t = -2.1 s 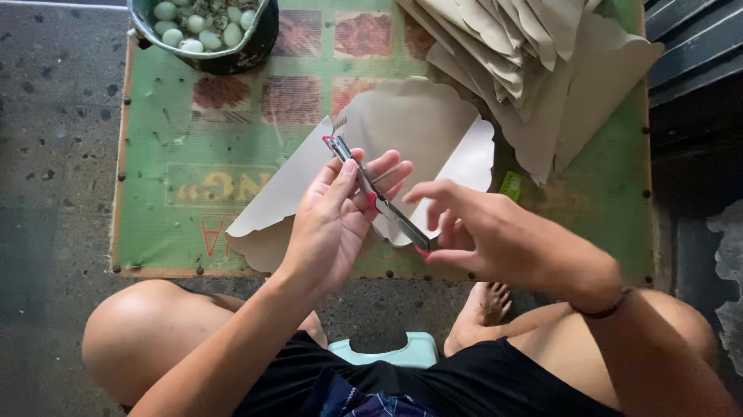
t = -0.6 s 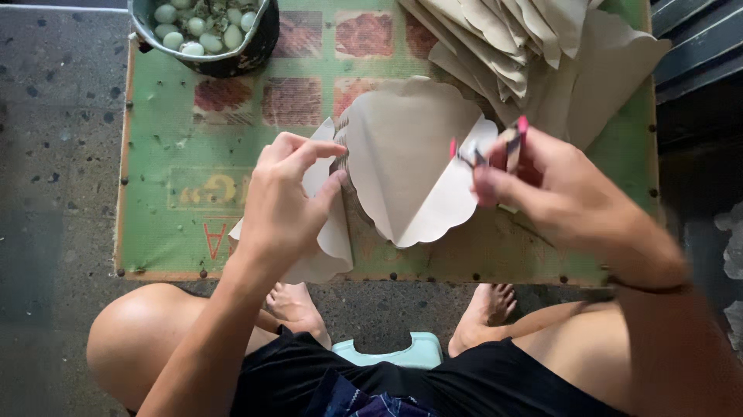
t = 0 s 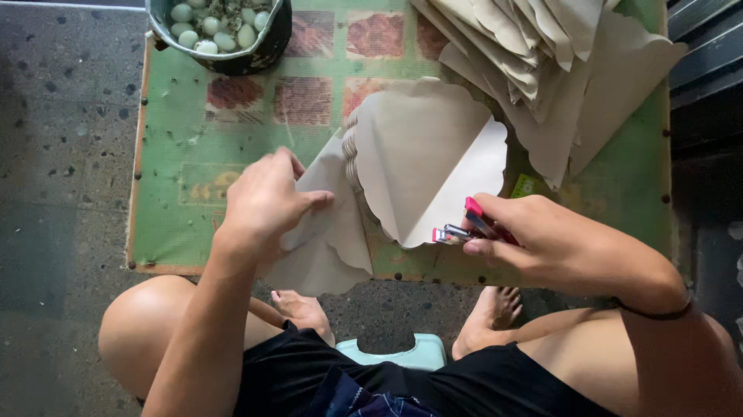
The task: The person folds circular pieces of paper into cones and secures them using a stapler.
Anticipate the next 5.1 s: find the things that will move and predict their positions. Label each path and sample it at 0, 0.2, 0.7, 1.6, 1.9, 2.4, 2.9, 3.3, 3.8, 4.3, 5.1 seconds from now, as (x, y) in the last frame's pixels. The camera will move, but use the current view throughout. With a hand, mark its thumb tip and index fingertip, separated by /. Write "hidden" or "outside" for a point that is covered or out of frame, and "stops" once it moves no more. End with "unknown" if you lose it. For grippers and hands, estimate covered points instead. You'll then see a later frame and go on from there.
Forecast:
pink and blue stapler: (470, 228) (468, 222) (415, 239) (427, 223) (419, 202) (408, 231) (425, 230) (423, 252) (423, 227) (427, 221) (430, 216)
scalloped brown paper cone: (323, 222) (309, 220) (317, 142) (368, 169) (359, 158) (341, 170) (338, 180) (338, 181) (349, 171) (364, 170) (380, 176)
left hand: (335, 194)/(294, 170) (320, 191)/(299, 199) (278, 129)/(273, 104) (355, 174)/(365, 168) (350, 173)/(358, 164) (340, 180)/(337, 167) (366, 193)/(340, 174) (364, 190)/(334, 176) (360, 174)/(335, 160) (377, 177)/(367, 165) (376, 183)/(375, 153)
right hand: (466, 248)/(500, 243) (458, 243)/(493, 239) (402, 256)/(417, 234) (414, 224)/(428, 206) (420, 232)/(435, 189) (410, 266)/(432, 205) (447, 236)/(423, 204) (408, 291)/(403, 203) (405, 267)/(389, 200) (411, 246)/(394, 198) (419, 236)/(414, 201)

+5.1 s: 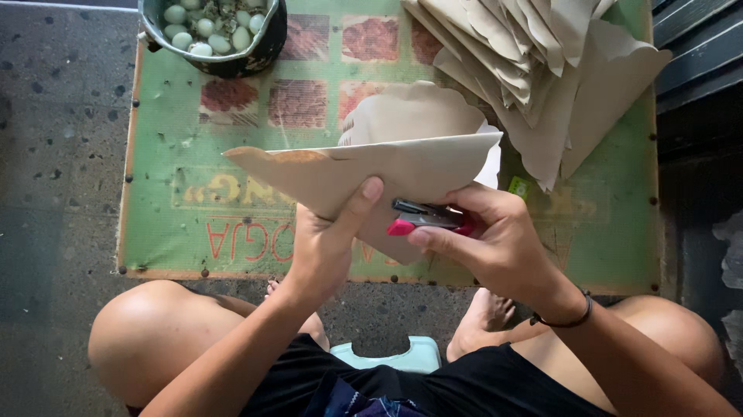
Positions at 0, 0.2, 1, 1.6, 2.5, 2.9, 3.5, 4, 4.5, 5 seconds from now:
pink and blue stapler: (427, 219) (430, 215) (418, 193) (555, 132) (635, 97) (702, 55) (674, 63) (435, 167) (451, 156) (445, 153)
scalloped brown paper cone: (377, 180) (378, 179) (335, 145) (428, 108) (532, 78) (611, 60) (582, 52) stops
scalloped brown paper cone: (418, 112) (418, 112) (418, 112) (418, 112) (418, 112) (418, 112) (418, 112) (428, 139) (414, 144) (415, 145)
left hand: (374, 186)/(372, 157) (372, 187)/(372, 156) (321, 143)/(318, 132) (342, 156)/(349, 134) (367, 176)/(371, 152) (351, 191)/(355, 144) (368, 195)/(357, 144) (391, 203)/(380, 148) (397, 202)/(380, 153) (397, 202)/(380, 164)
right hand: (416, 239)/(411, 204) (419, 234)/(418, 202) (414, 226)/(405, 190) (482, 153)/(525, 146) (544, 108)/(593, 110) (639, 47)/(688, 49) (619, 81)/(651, 67) (392, 195)/(417, 175) (399, 180)/(435, 172) (400, 174)/(433, 172)

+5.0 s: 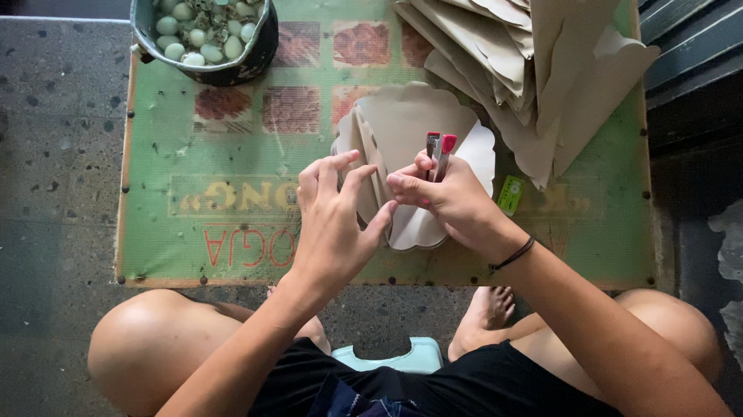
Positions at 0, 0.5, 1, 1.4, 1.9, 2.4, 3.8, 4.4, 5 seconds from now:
pink and blue stapler: (439, 156) (435, 156) (516, 135) (482, 147) (510, 145) (463, 167) (464, 179) (539, 116) (545, 120)
scalloped brown paper cone: (406, 151) (406, 150) (422, 145) (411, 140) (400, 144) (404, 150) (398, 99) (427, 127) (347, 119)
left hand: (393, 206)/(374, 169) (391, 208)/(373, 172) (396, 199)/(366, 133) (409, 209)/(376, 159) (396, 204)/(390, 169) (412, 209)/(415, 191) (392, 201)/(397, 194) (424, 255)/(434, 262) (378, 182)/(382, 179)
right hand: (394, 177)/(428, 175) (394, 177)/(418, 168) (458, 148)/(486, 150) (442, 170)/(466, 163) (471, 185)/(490, 154) (414, 192)/(443, 180) (414, 220)/(440, 196) (462, 135)/(500, 137) (499, 124)/(505, 144)

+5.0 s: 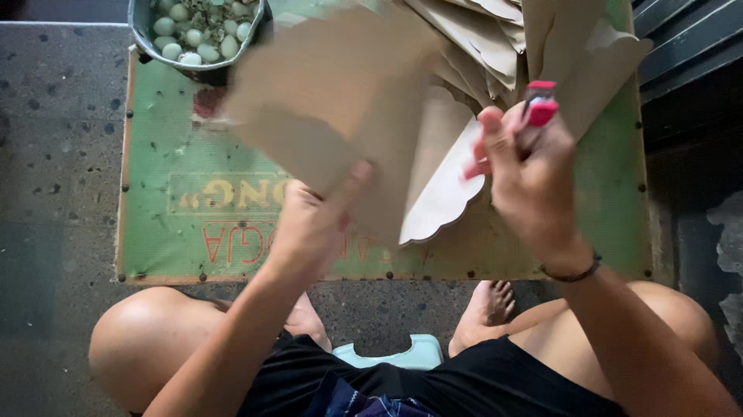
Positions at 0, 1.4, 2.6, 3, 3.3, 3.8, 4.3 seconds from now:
pink and blue stapler: (535, 114) (391, 234) (485, 163) (494, 194) (478, 225) (461, 235) (450, 228)
scalloped brown paper cone: (342, 116) (264, 111) (360, 131) (417, 190) (422, 201) (432, 196) (432, 197)
left hand: (373, 177)/(378, 175) (309, 157)/(319, 147) (350, 180)/(368, 157) (393, 253)/(408, 227) (404, 262)/(419, 245) (413, 257)/(426, 264) (411, 259)/(423, 259)
right hand: (490, 118)/(497, 139) (374, 240)/(372, 242) (451, 188)/(467, 170) (469, 216)/(461, 169) (451, 270)/(450, 234) (437, 277)/(430, 239) (424, 261)/(414, 227)

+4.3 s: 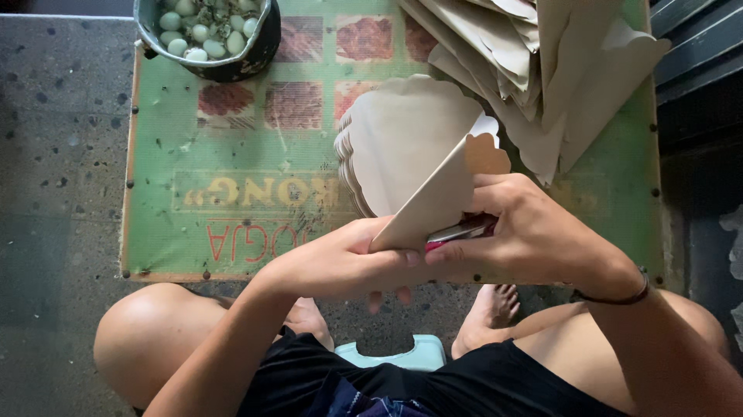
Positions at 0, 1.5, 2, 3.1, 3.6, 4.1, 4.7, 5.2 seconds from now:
pink and blue stapler: (460, 232) (455, 231) (449, 229) (439, 238) (461, 214) (485, 179) (466, 195) (461, 206)
scalloped brown paper cone: (441, 199) (439, 200) (427, 188) (433, 203) (406, 186) (366, 146) (295, 102) (298, 104)
left hand: (419, 263)/(431, 263) (403, 241)/(403, 232) (394, 229)/(350, 239) (406, 250)/(407, 239) (383, 219)/(365, 228) (341, 170)/(348, 171) (288, 138)/(215, 73) (326, 158)/(278, 125)
right hand: (432, 266)/(422, 229) (425, 260)/(437, 227) (421, 260)/(426, 211) (418, 262)/(417, 227) (427, 249)/(438, 198) (449, 198)/(465, 162) (433, 211)/(448, 187) (429, 223)/(445, 199)

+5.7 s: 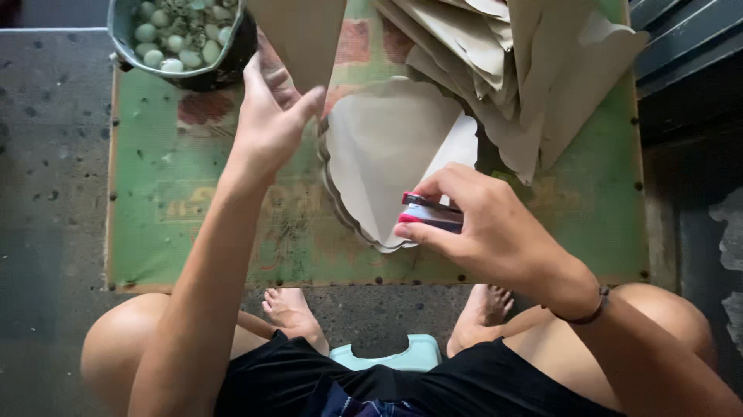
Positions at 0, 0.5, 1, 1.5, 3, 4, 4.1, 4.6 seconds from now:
pink and blue stapler: (432, 214) (414, 219) (383, 191) (390, 185) (399, 186) (400, 181) stops
scalloped brown paper cone: (300, 35) (301, 53) stops
left hand: (320, 83)/(272, 47) (334, 164)/(318, 147) (333, 161)/(328, 132) (332, 162)/(328, 134) (361, 176)/(352, 188) (364, 173)/(358, 184) stops
right hand: (399, 233)/(418, 208) (386, 233)/(402, 209) (345, 211)/(364, 198) (354, 214)/(363, 204) (366, 206)/(373, 207) (367, 192)/(368, 194) stops

